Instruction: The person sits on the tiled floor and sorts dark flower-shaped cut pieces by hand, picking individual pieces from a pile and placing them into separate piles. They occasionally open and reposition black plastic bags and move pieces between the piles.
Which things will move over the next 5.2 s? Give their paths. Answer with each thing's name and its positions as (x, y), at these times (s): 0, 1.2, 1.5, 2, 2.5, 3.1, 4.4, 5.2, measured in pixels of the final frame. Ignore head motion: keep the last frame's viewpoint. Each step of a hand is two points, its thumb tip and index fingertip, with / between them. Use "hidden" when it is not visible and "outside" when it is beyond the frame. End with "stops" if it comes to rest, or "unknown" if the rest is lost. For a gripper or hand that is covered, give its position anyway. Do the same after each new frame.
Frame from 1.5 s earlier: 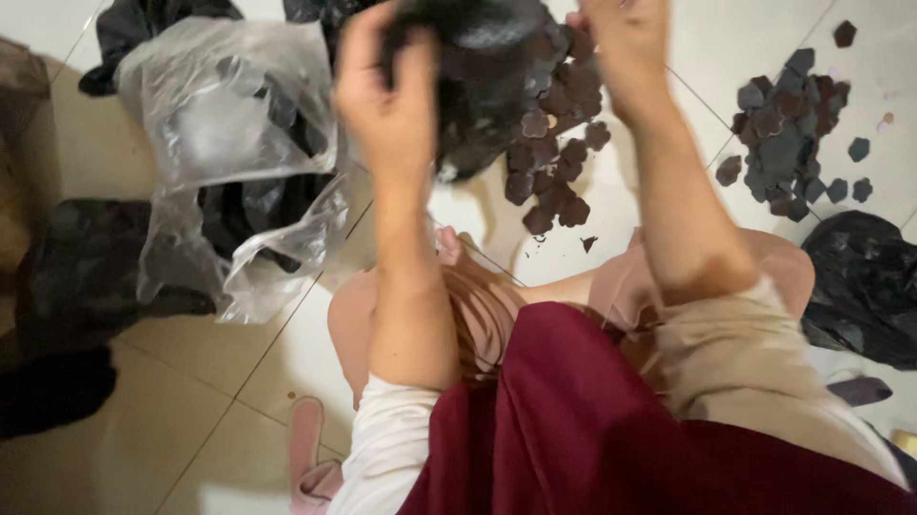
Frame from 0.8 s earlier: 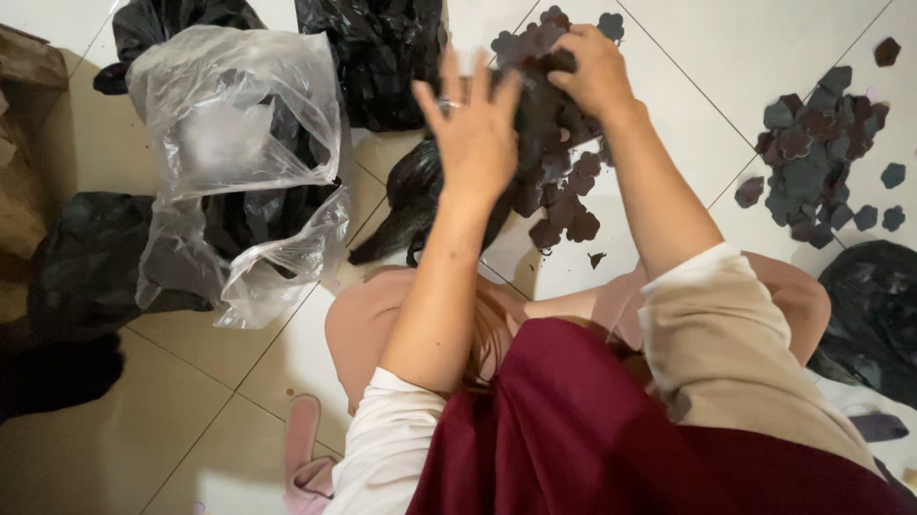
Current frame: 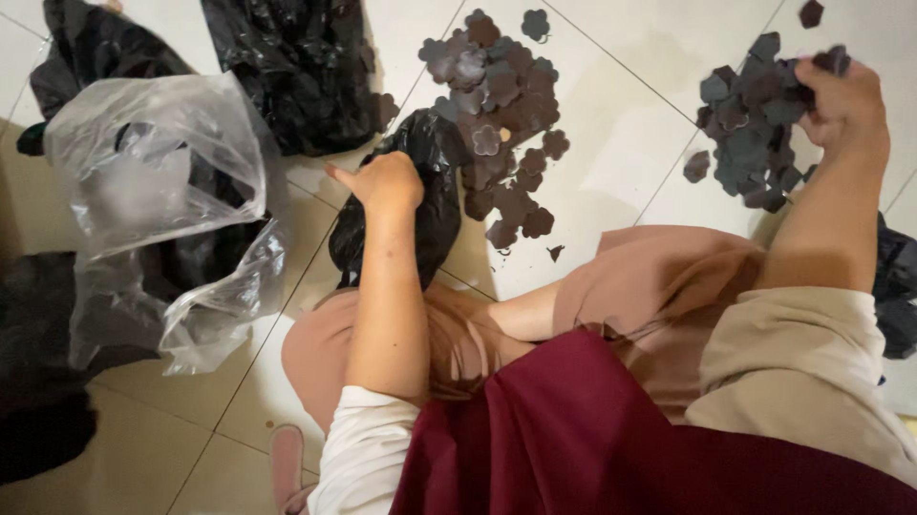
black plastic bag with handles: (408, 193) (412, 200) (412, 200) (414, 196) (425, 204) (425, 196) (422, 200) (392, 163)
handful of dark flower cutouts: (490, 72) (486, 57) (636, 42) hidden hidden hidden hidden hidden
handful of dark flower cutouts: hidden hidden hidden hidden (387, 100) (477, 82) (754, 61) hidden
left hand: (396, 182)/(399, 182) (421, 185)/(401, 170) (436, 188)/(405, 167) (440, 180)/(411, 162) (439, 186)/(419, 173) (454, 188)/(427, 176) (451, 189)/(430, 178) (389, 126)/(384, 102)
right hand: (795, 60)/(804, 55) (469, 63)/(473, 33) (663, 8)/outside (710, 70)/(767, 15) (372, 133)/(358, 77) (455, 116)/(447, 57) (723, 65)/(767, 36) (527, 128)/(525, 100)

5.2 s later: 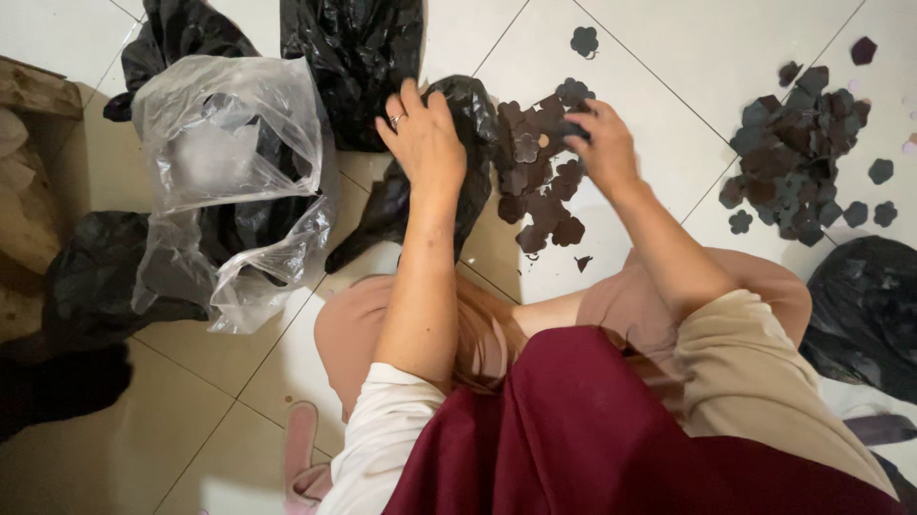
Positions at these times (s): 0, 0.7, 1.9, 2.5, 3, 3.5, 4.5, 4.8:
small stack of dark flower cutouts: hidden hidden hidden (578, 197) (607, 175) (610, 188) (597, 157) (589, 158)
left hand: (436, 123)/(434, 99) (515, 183)/(527, 164) (530, 177)/(533, 166) (570, 187)/(565, 179) outside outside (576, 160)/(577, 156) (540, 173)/(540, 162)
right hand: (567, 138)/(567, 111) (658, 179)/(679, 139) (564, 213)/(561, 171) (574, 185)/(571, 182) (609, 171)/(607, 158) (601, 176)/(596, 157) (597, 161)/(593, 138) (586, 166)/(582, 150)

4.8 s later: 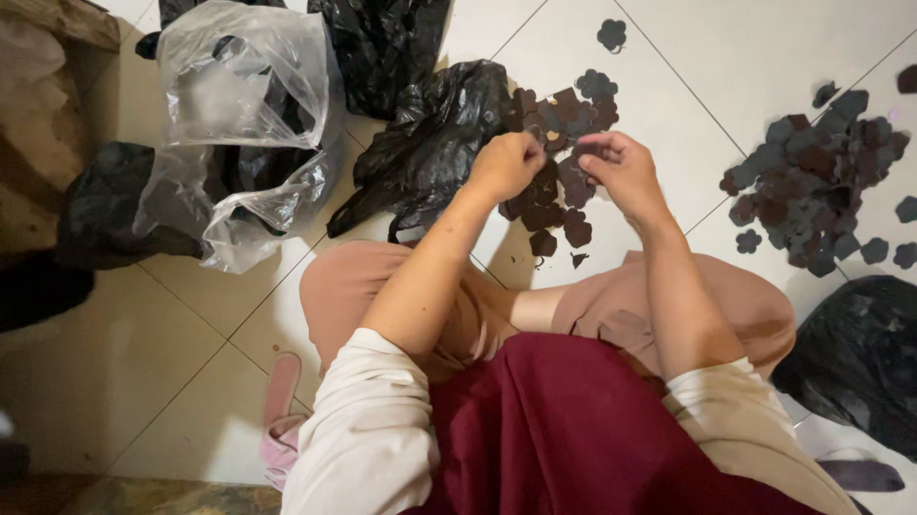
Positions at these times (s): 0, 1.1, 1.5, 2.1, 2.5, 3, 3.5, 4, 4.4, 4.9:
small stack of dark flower cutouts: (587, 154) (584, 153) (590, 159) (591, 155) (583, 153) (573, 149) (569, 146) (600, 135) (567, 165) (599, 159)
left hand: (539, 164)/(541, 153) (518, 136)/(525, 133) (523, 141)/(521, 131) (535, 140)/(534, 134) (539, 136)/(539, 126) (561, 148)/(555, 145) (559, 139)/(551, 140) (521, 118)/(516, 111) (565, 154)/(572, 140) (544, 156)/(547, 140)
right hand: (582, 163)/(581, 146) (582, 151)/(576, 149) (581, 172)/(592, 150) (587, 152)/(589, 156) (584, 152)/(591, 140) (577, 149)/(585, 140) (577, 145)/(581, 138) (594, 135)/(603, 129) (564, 150)/(566, 147) (596, 151)/(598, 142)

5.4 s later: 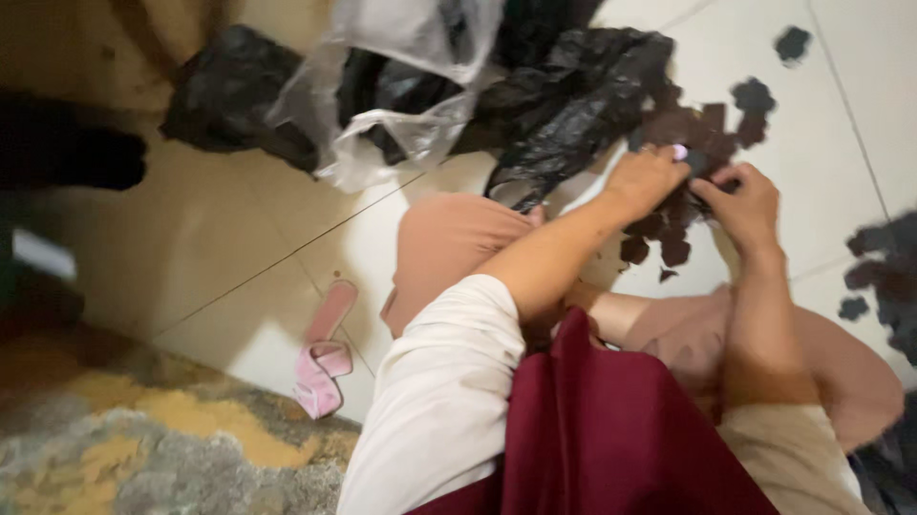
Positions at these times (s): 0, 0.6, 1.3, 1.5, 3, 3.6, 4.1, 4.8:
small stack of dark flower cutouts: (719, 186) (730, 193) (725, 202) (736, 201) (761, 180) (751, 181) (758, 183) (757, 193)
left hand: (668, 177)/(676, 171) (700, 165)/(702, 155) (726, 170)/(718, 174) (719, 168)/(715, 170) (732, 160)/(734, 149) (731, 152)/(727, 146) (729, 153)/(728, 149) (735, 161)/(732, 168)
right hand: (696, 184)/(716, 182) (725, 174)/(729, 173) (723, 173)/(722, 175) (732, 177)/(728, 177) (742, 164)/(747, 167) (740, 163)/(753, 162) (738, 163)/(743, 166) (765, 180)/(757, 171)

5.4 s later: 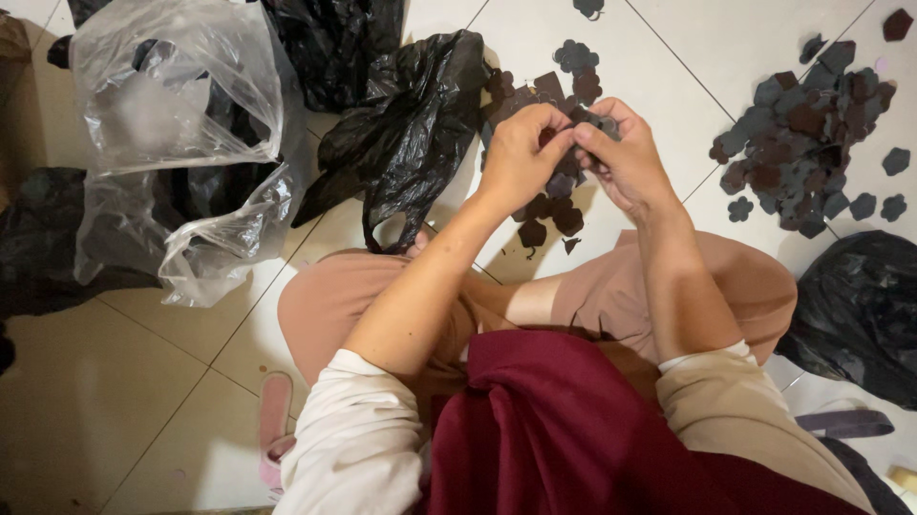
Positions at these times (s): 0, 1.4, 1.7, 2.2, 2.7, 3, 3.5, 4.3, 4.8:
small stack of dark flower cutouts: (593, 132) (582, 83) (562, 57) (552, 72) (580, 92) (592, 85) (546, 100) (577, 107) (616, 100)
left hand: (570, 133)/(561, 129) (473, 135)/(460, 113) (475, 133)/(461, 111) (482, 138)/(477, 121) (486, 142)/(482, 123) (487, 140)/(485, 124) (488, 140)/(487, 123) (516, 93)/(510, 90) (522, 92)/(517, 88)
right hand: (583, 126)/(589, 123) (570, 24)/outside (552, 38)/(542, 33) (529, 80)/(540, 70) (576, 104)/(574, 86) (593, 92)/(592, 75) (533, 118)/(548, 90) (555, 112)/(552, 90) (615, 91)/(617, 84)

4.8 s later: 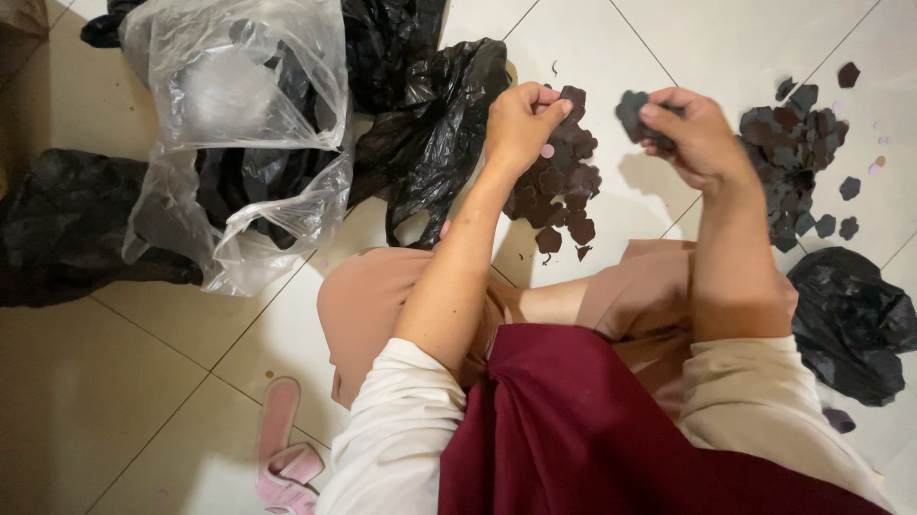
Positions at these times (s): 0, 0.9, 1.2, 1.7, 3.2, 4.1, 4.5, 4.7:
dark flower-shaped cutout: (570, 102) (610, 138) (623, 134) (620, 128) (615, 130) (676, 107) (614, 141) (726, 111)
left hand: (567, 105)/(559, 102) (600, 140)/(591, 135) (605, 136)/(607, 140) (609, 137)/(606, 142) (611, 133)/(608, 135) (572, 100)/(570, 104) (595, 143)/(589, 142) (589, 134)/(583, 131)
right hand: (646, 111)/(646, 104) (635, 151)/(630, 139) (626, 140)/(632, 139) (627, 135)/(637, 117) (627, 143)/(622, 141) (678, 102)/(683, 108) (628, 136)/(626, 109) (735, 101)/(719, 82)

